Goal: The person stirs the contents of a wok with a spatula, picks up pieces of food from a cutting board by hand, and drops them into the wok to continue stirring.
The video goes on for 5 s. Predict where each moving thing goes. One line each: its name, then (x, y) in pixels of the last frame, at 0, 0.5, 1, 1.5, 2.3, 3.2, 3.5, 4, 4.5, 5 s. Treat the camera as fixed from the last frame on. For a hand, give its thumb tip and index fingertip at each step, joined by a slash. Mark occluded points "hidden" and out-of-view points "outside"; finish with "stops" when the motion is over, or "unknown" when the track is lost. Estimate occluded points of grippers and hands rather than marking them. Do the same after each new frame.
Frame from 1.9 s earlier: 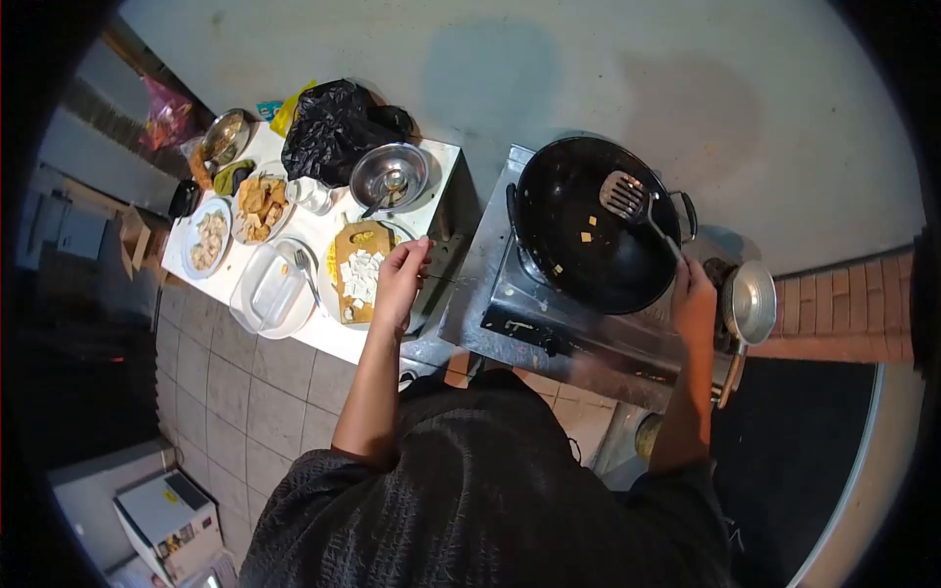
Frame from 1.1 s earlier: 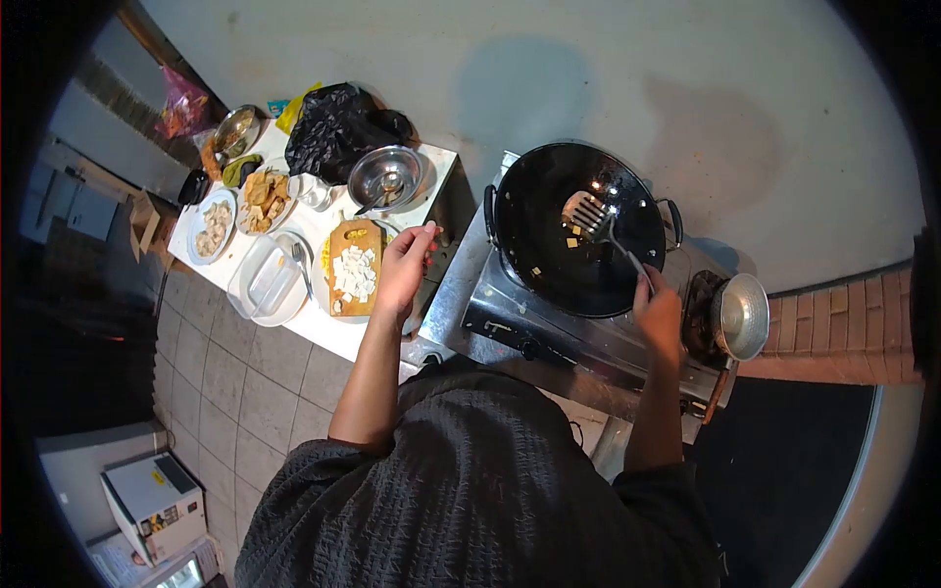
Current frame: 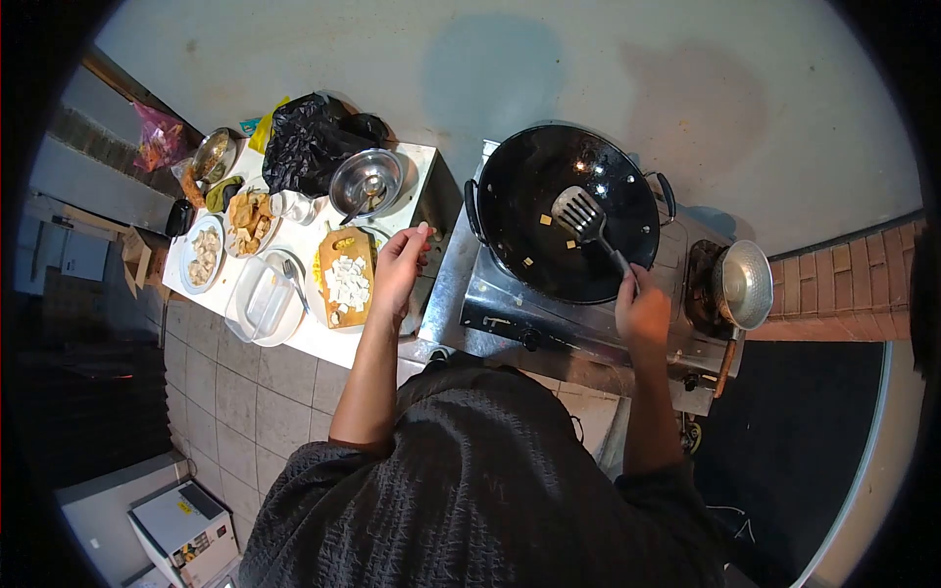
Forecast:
slotted metal spatula: (600, 240) (605, 215) (609, 232) (614, 205) (606, 229) (576, 254) (572, 262) (566, 260) (560, 260) (553, 252)
small fried tofu cube: (545, 219) (545, 219) (545, 219) (576, 199) (561, 224) (529, 245) (522, 249) (517, 241) (512, 238) (505, 224)
small fried tofu cube: (570, 244) (585, 225) (568, 229) (564, 225) (572, 227) (546, 254) (537, 259) (529, 256) (524, 255) (515, 242)
tiny fried tofu scrap: (528, 262) (528, 262) (528, 262) (528, 262) (528, 262) (528, 262) (528, 262) (522, 259) (515, 256) (507, 242)
right hand: (632, 274)/(635, 266) (639, 252)/(642, 243) (639, 269)/(643, 258) (649, 246)/(651, 233) (648, 259)/(647, 253) (629, 292)/(625, 283) (628, 300)/(623, 290) (623, 290)/(617, 289) (622, 288)/(611, 289) (608, 284)/(597, 285)

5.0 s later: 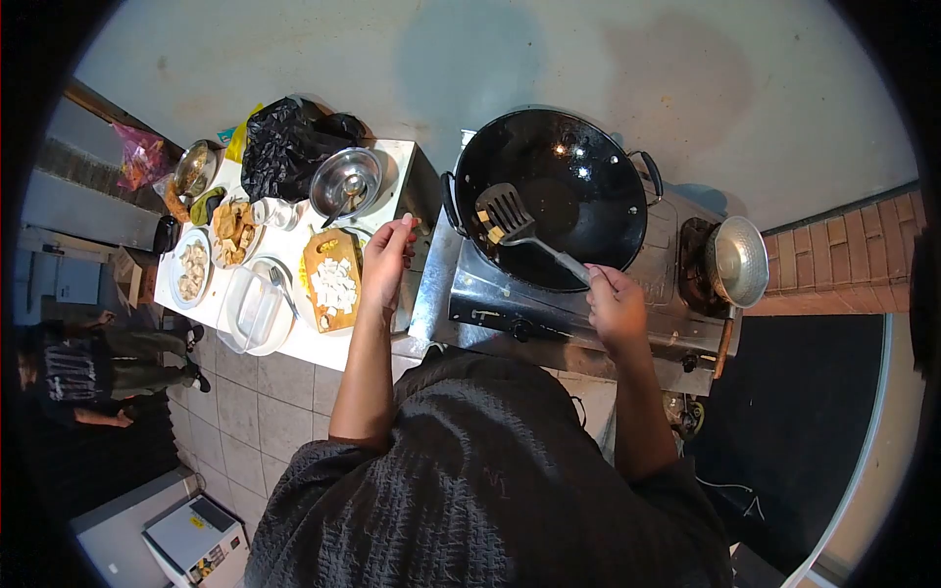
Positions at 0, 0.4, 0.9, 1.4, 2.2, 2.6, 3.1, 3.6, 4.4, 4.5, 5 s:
slotted metal spatula: (535, 241) (532, 244) (567, 215) (616, 181) (603, 200) (640, 174) (647, 171) (652, 169) (613, 202) (635, 174) (640, 170)
small fried tofu cube: (482, 216) (478, 219) (514, 179) (564, 130) (561, 158) (597, 118) (598, 114) (603, 112) (569, 159) (585, 124) (590, 115)
small fried tofu cube: (496, 234) (492, 236) (524, 201) (572, 155) (567, 178) (602, 143) (605, 141) (609, 138) (577, 181) (594, 148) (600, 141)
right hand: (595, 270)/(583, 272) (597, 277)/(583, 278) (637, 264)/(619, 261) (684, 253)/(665, 243) (659, 261)/(645, 249) (693, 257)/(679, 244) (698, 256)/(684, 240) (707, 257)/(693, 240) (662, 262)/(651, 253) (691, 260)/(677, 247) (694, 257)/(680, 242)

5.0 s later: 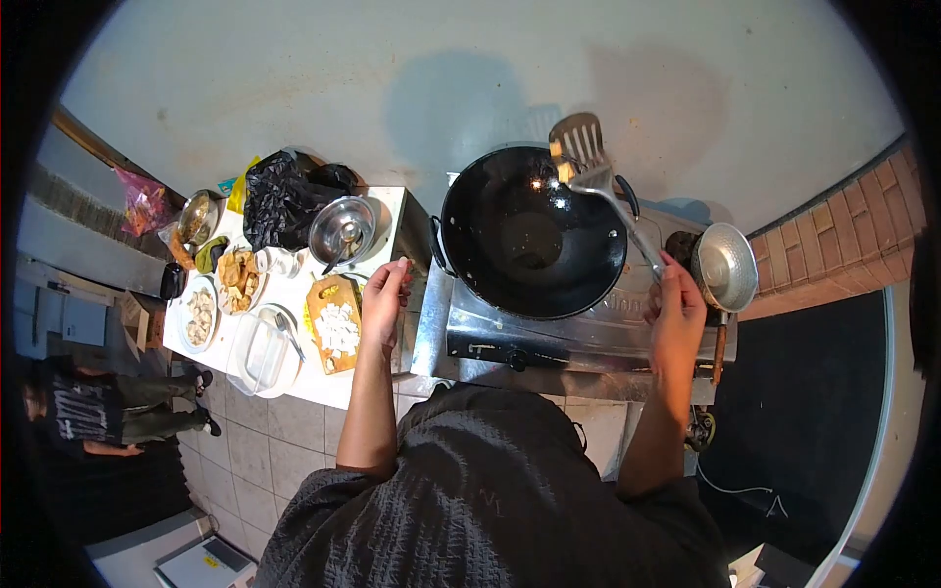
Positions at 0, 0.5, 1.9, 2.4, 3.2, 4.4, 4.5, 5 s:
slotted metal spatula: (607, 194) (598, 205) (600, 218) (577, 227) (580, 246) (457, 211) (383, 235) (243, 323)
small fried tofu cube: (556, 148) (547, 168) (535, 174) (497, 171) (530, 207) (358, 184) (293, 219) (218, 328)
small fried tofu cube: (566, 172) (558, 188) (546, 197) (512, 196) (536, 227) (380, 204) (314, 235) (228, 330)
left hand: (402, 263)/(411, 265) (403, 266)/(411, 270) (377, 295)/(387, 294) (361, 296)/(369, 300) unknown
right hand: (668, 270)/(654, 257) (658, 269)/(644, 261) (665, 290)/(651, 280) (627, 320)/(615, 302) (630, 310)/(618, 302) (549, 292)/(535, 274) (464, 300)/(456, 284) (276, 351)/(274, 334)

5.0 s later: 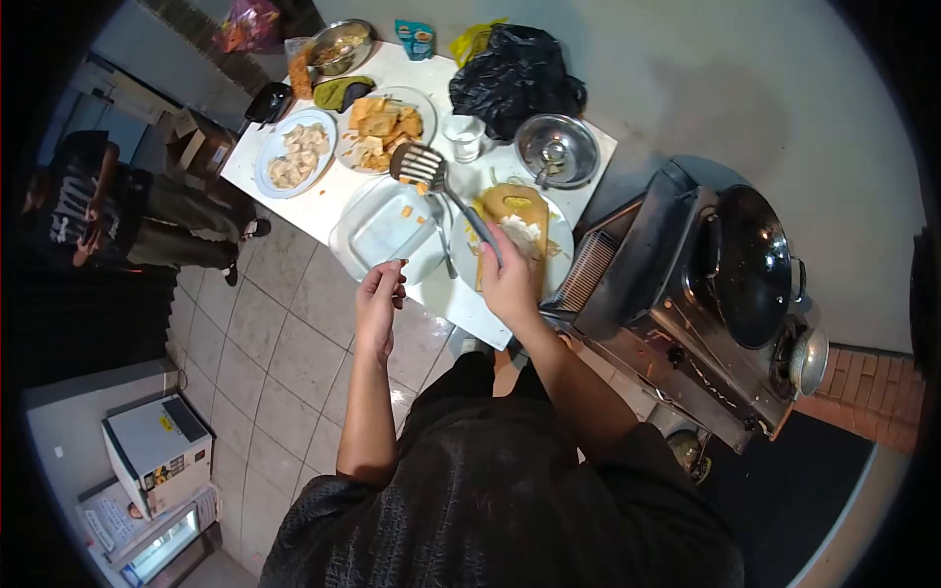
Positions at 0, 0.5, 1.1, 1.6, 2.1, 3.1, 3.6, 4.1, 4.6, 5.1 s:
slotted metal spatula: (445, 190) (449, 189) (776, 288) (802, 305) (792, 300) (785, 309) (791, 282) (778, 292) (776, 305) (777, 318)
small fried tofu cube: (404, 179) (403, 203) hidden hidden hidden hidden hidden hidden hidden hidden
small fried tofu cube: (422, 188) (416, 214) hidden hidden hidden hidden hidden hidden hidden hidden
left hand: (396, 265)/(407, 265) (384, 249)/(396, 250) (619, 235)/(620, 239) (706, 238)/(700, 242) (692, 241)/(689, 242) (699, 241)/(694, 245) (693, 241)/(691, 242) (680, 242)/(677, 244) (682, 249)/(677, 251) (687, 250)/(681, 254)
right hand: (487, 247)/(491, 224) (497, 244)/(493, 230) (754, 368)/(759, 354) (794, 356)/(798, 351) (795, 336)/(795, 329) (792, 352)/(793, 343) (792, 323)/(797, 300) (779, 337)/(785, 313) (776, 352)/(783, 326) (778, 367)/(786, 340)

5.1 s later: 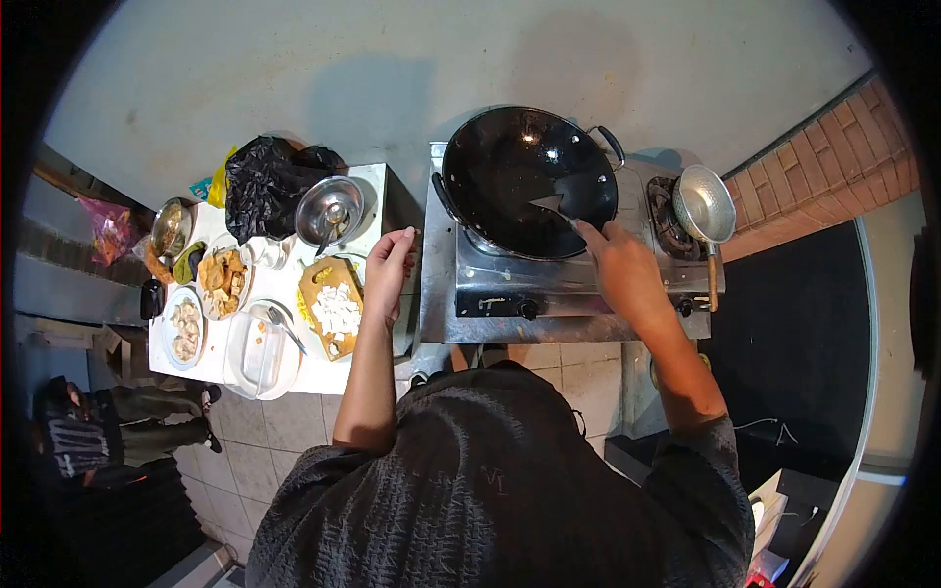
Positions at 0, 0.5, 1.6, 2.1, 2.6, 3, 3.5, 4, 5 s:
slotted metal spatula: (559, 212) (563, 219) (542, 179) (540, 201) (555, 183) (563, 173) (549, 162) (542, 183) (558, 175)
left hand: (409, 233)/(416, 237) (417, 228)/(426, 232) (398, 226)/(406, 228) (410, 222)/(416, 226) (410, 222)/(419, 224) (409, 223)/(415, 226) (411, 222)/(418, 225) (413, 222)/(420, 226) (417, 215)/(423, 220)
right hand: (605, 255)/(591, 222) (612, 262)/(599, 232) (571, 211)/(563, 186) (575, 234)/(565, 210) (593, 225)/(588, 202) (594, 212)/(588, 185) (578, 204)/(571, 175) (568, 213)/(562, 190) (585, 211)/(578, 186)

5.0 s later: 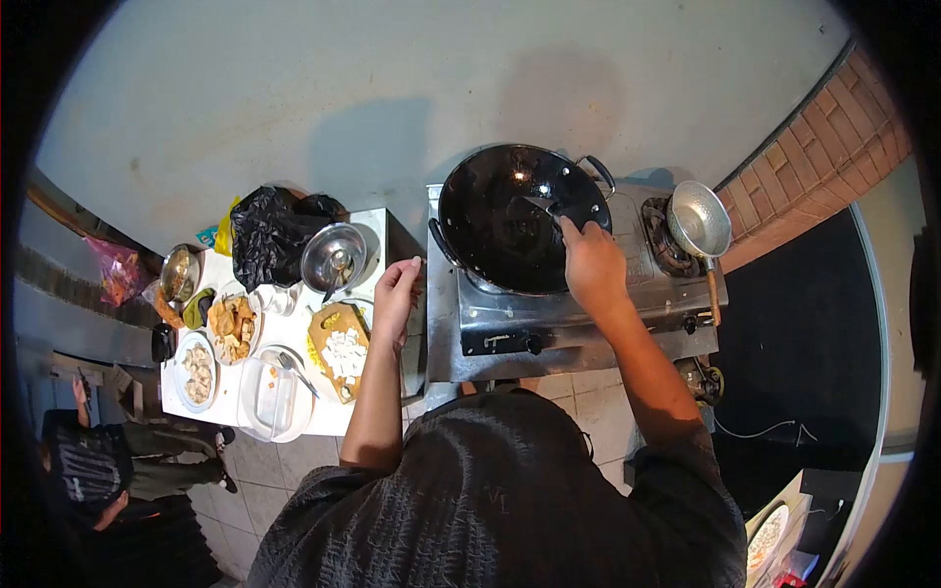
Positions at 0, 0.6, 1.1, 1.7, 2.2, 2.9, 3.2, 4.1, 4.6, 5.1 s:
slotted metal spatula: (548, 212) (556, 231) (555, 244) (542, 251) (575, 235) (558, 259) (546, 262) (542, 228) (340, 280) (341, 265)
left hand: (417, 261)/(423, 265) (420, 258)/(426, 262) (419, 257)/(426, 261) (423, 260)/(428, 263) (418, 261)/(425, 265) (424, 262)/(431, 265) (419, 263)/(425, 268) (405, 276)/(412, 277) (309, 339)/(319, 339) (281, 386)/(290, 384)
right hand: (577, 244)/(569, 220) (584, 263)/(577, 240) (590, 275)/(581, 256) (580, 273)/(578, 261) (607, 256)/(607, 247) (600, 264)/(603, 270) (603, 254)/(605, 258) (612, 239)/(604, 245) (410, 331)/(402, 328) (363, 301)/(369, 298)

